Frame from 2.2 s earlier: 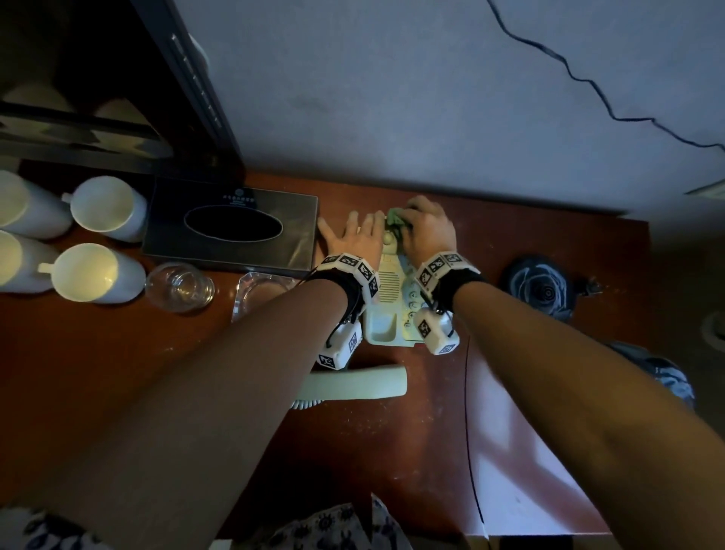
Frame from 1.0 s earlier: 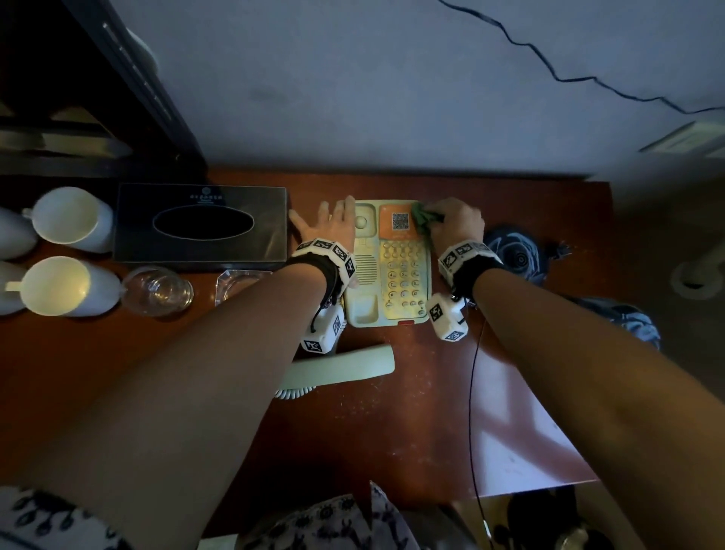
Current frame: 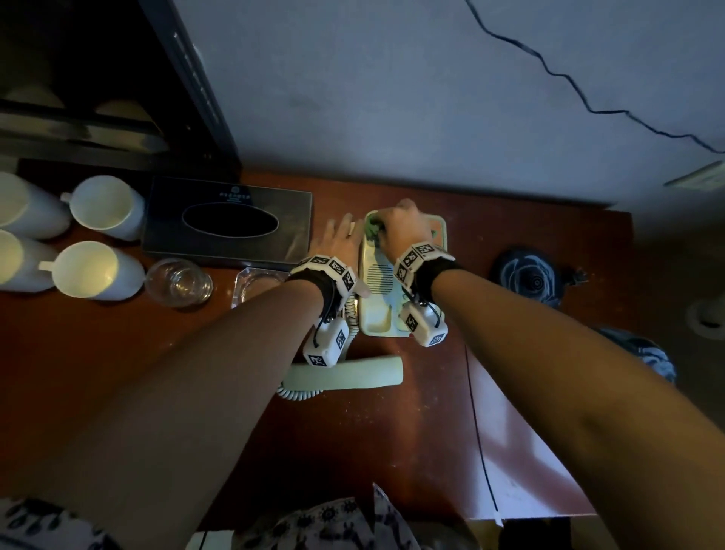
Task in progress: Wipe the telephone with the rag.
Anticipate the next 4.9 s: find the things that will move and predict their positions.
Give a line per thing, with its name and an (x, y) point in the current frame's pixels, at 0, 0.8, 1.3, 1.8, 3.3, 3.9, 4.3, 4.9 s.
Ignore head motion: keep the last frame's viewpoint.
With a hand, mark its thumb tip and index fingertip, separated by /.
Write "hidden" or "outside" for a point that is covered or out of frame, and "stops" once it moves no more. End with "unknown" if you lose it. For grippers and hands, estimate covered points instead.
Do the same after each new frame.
green rag: (375, 228) (374, 229) (381, 229) (371, 228) (380, 233) (368, 270) (375, 259) (398, 238)
right hand: (386, 229)/(374, 222) (373, 243)/(378, 229) (394, 232)/(386, 228) (374, 232)/(373, 232) (384, 244)/(379, 234) (376, 281)/(371, 277) (386, 275)/(378, 271) (412, 241)/(403, 236)

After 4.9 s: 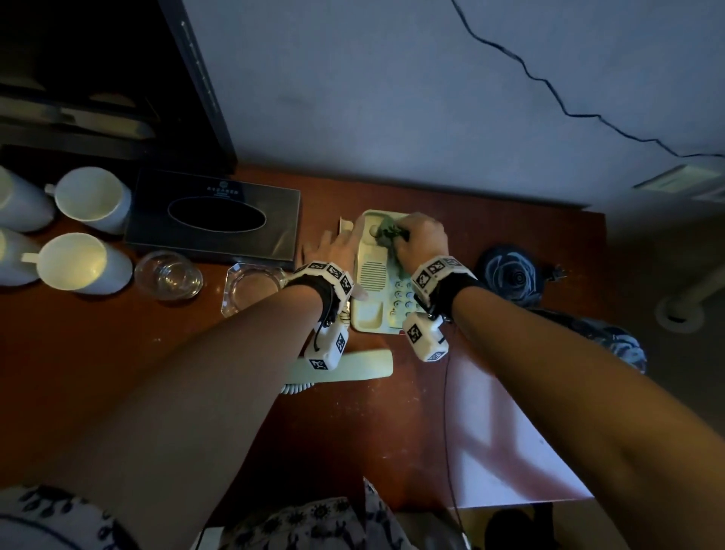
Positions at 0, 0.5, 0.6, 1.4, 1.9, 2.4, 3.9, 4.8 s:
green rag: (389, 234) (382, 257) (381, 247) (374, 280) (374, 297) (368, 324) (364, 318) (374, 307)
left hand: (363, 302)/(361, 217) (365, 302)/(361, 215) (365, 301)/(361, 216) (355, 338)/(351, 255) (357, 334)/(353, 253) (348, 346)/(351, 258) (362, 339)/(359, 254) (357, 339)/(360, 256)
right hand: (401, 236)/(393, 232) (392, 259)/(385, 257) (391, 248)/(386, 245) (383, 283)/(376, 269) (377, 298)/(373, 286) (371, 327)/(368, 316) (368, 324)/(366, 314) (390, 316)/(377, 307)

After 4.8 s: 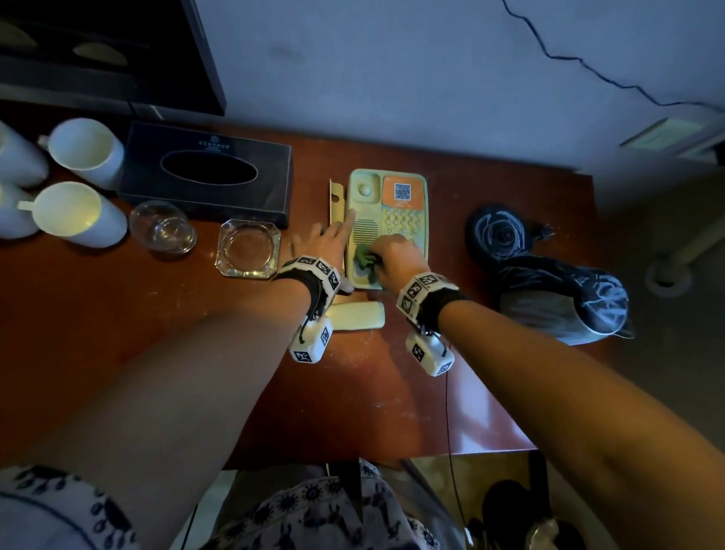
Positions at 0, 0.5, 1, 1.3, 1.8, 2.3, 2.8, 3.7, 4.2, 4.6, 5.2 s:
green rag: (365, 259) (358, 282) (424, 241) (402, 227) (400, 244) (395, 278) (403, 277) (388, 269) (435, 253) (421, 240) (420, 237)
left hand: (349, 292)/(350, 211) (343, 288)/(350, 213) (378, 277)/(360, 193) (377, 270)/(355, 194) (375, 269)/(374, 199) (372, 270)/(374, 200) (375, 269)/(374, 202) (371, 273)/(374, 203) (380, 285)/(373, 204) stops
right hand: (381, 266)/(368, 259) (359, 289)/(362, 278) (432, 252)/(429, 235) (418, 233)/(401, 223) (410, 250)/(399, 243) (407, 279)/(397, 277) (415, 282)/(402, 276) (402, 274)/(393, 269) (443, 251)/(438, 241) (428, 243)/(421, 239) (432, 243)/(424, 238)

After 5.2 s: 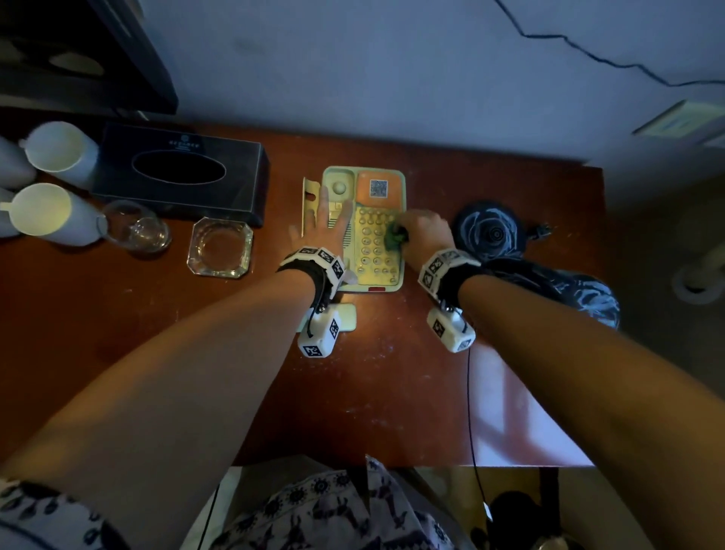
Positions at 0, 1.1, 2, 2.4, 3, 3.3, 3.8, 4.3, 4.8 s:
green rag: (394, 236) (365, 271) (364, 270) (407, 262) (395, 262) (394, 225) (394, 209) (425, 268) (411, 255)
left hand: (353, 285)/(349, 201) (352, 286)/(349, 201) (350, 286)/(349, 202) (352, 285)/(349, 201) (351, 285)/(349, 201) (351, 285)/(349, 202) (351, 284)/(349, 201) (357, 268)/(341, 199) (350, 254)/(324, 218)
right hand: (407, 242)/(398, 237) (380, 284)/(369, 277) (379, 289)/(371, 287) (416, 270)/(408, 257) (404, 269)/(394, 262) (397, 234)/(392, 226) (393, 214)/(392, 207) (430, 235)/(436, 234) (410, 233)/(407, 242)

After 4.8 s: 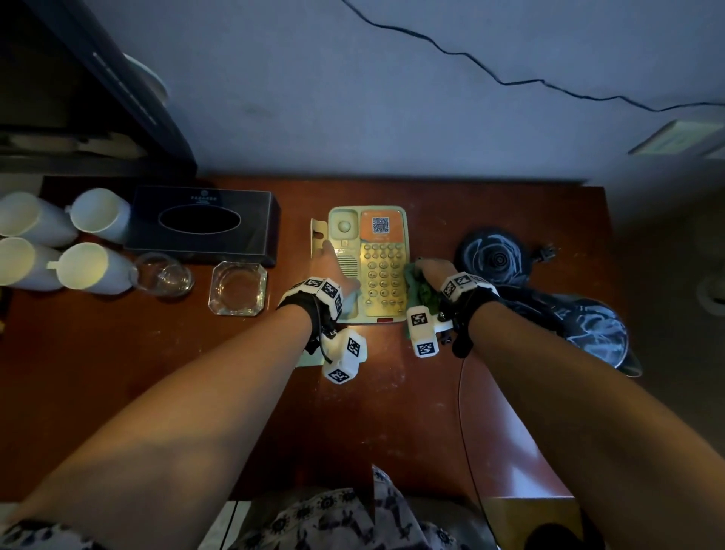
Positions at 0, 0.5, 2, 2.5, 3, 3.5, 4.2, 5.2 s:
cream telephone base: (369, 264) (372, 257) (325, 248) (317, 249) (331, 248) (323, 246) (315, 246) (314, 253)
green rag: (417, 286) (424, 268) (336, 221) (335, 263) (341, 182) (324, 168) (313, 169) (304, 246)
left hand: (357, 288)/(331, 255) (368, 265)/(341, 247) (335, 293)/(314, 206) (332, 291)/(308, 205) (338, 295)/(320, 204) (329, 293)/(315, 204) (323, 291)/(313, 216) (320, 310)/(319, 247)
right hand: (414, 265)/(412, 273) (426, 252)/(429, 253) (342, 231)/(336, 213) (337, 266)/(327, 247) (350, 189)/(344, 177) (326, 168)/(329, 178) (306, 176)/(317, 171) (319, 269)/(298, 230)

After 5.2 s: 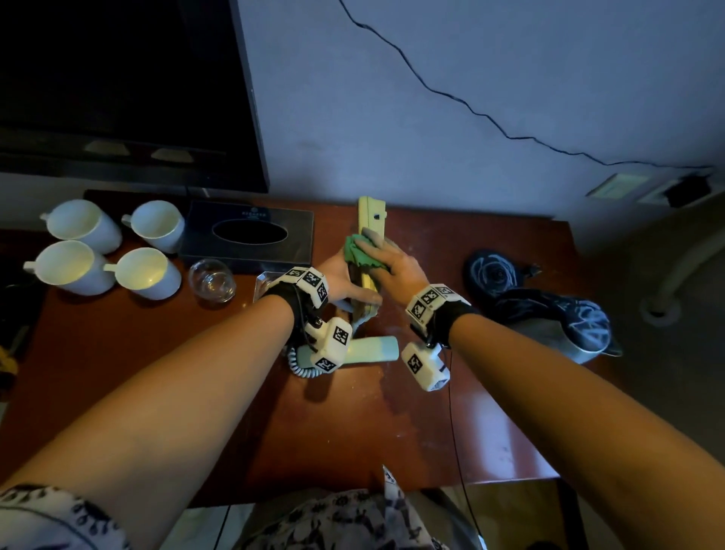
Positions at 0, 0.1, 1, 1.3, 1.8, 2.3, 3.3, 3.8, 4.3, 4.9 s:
cream telephone base: (367, 259) (369, 258) (380, 264) (392, 268) (395, 254) (397, 257) (399, 262) stops
green rag: (360, 252) (366, 271) (395, 220) (425, 229) (442, 249) (458, 230) (431, 227) (435, 230) (434, 231) (409, 230)
left hand: (378, 303)/(368, 255) (381, 307)/(361, 245) (390, 290)/(377, 265) (364, 251)/(328, 241) (358, 252)/(353, 225) (375, 268)/(358, 239) (386, 268)/(372, 245) (388, 266)/(372, 248) (384, 266)/(372, 248) (384, 275)/(376, 253)
right hand: (372, 271)/(355, 239) (377, 287)/(359, 257) (380, 241)/(414, 212) (406, 253)/(417, 240) (428, 270)/(425, 238) (437, 246)/(476, 222) (441, 262)/(430, 221) (444, 268)/(433, 223) (441, 266)/(430, 223) (405, 248)/(402, 231)

